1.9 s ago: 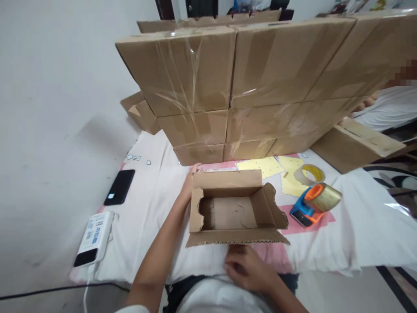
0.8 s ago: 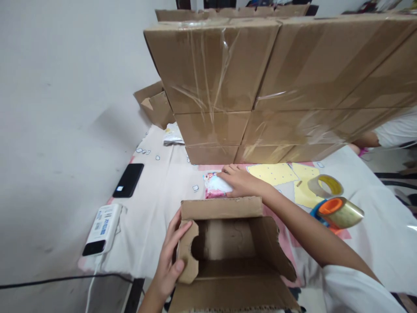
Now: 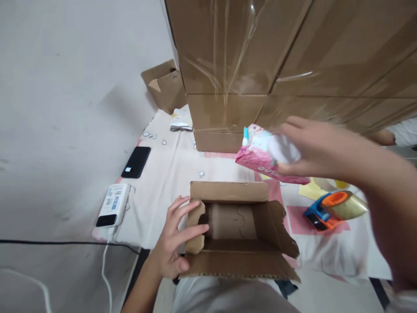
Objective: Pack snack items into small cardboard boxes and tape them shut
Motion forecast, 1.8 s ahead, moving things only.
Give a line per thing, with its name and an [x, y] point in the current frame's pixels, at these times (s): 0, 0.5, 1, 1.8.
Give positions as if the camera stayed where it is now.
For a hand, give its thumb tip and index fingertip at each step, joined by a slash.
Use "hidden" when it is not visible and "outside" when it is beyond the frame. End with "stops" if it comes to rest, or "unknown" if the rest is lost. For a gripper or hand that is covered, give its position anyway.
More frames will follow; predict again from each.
small brown cardboard box: [237, 230] [226, 227] [232, 231] [237, 233]
pink and white soft packet: [272, 155] [242, 190] [213, 225] [220, 225]
left hand: [187, 265]/[208, 228] [154, 241]/[176, 242] [152, 242]/[173, 246] [155, 239]/[172, 243]

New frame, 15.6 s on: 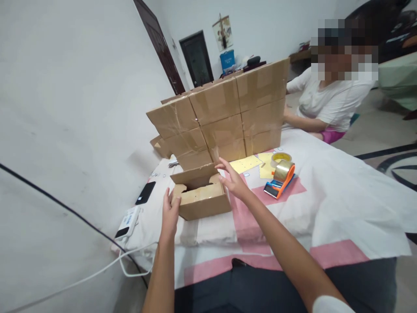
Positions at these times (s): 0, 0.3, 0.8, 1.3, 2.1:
left hand: [179, 194]/[168, 187] [181, 194]/[176, 186] [203, 203]/[198, 188] [202, 203]/[197, 191] [259, 217]/[265, 214]
right hand: [219, 175]/[219, 158] [217, 184]/[212, 174] [258, 163]/[263, 152] [281, 169]/[280, 175] [272, 167]/[272, 171]

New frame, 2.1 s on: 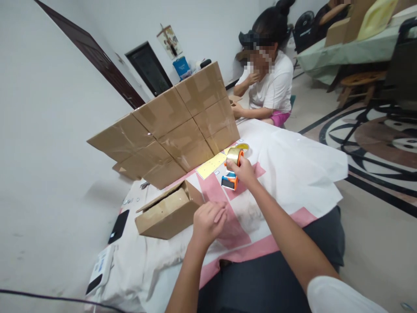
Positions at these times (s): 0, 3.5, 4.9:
orange and blue tape dispenser: [233, 168] [238, 170] [224, 177]
left hand: [224, 211]/[228, 206] [232, 213]/[236, 224] unknown
right hand: [227, 161]/[229, 164] [250, 149]/[240, 159] [235, 153]/[228, 166]

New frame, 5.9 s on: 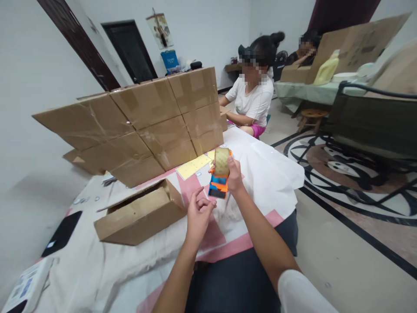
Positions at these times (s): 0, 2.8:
left hand: [214, 199]/[204, 187] [214, 206]/[210, 205]

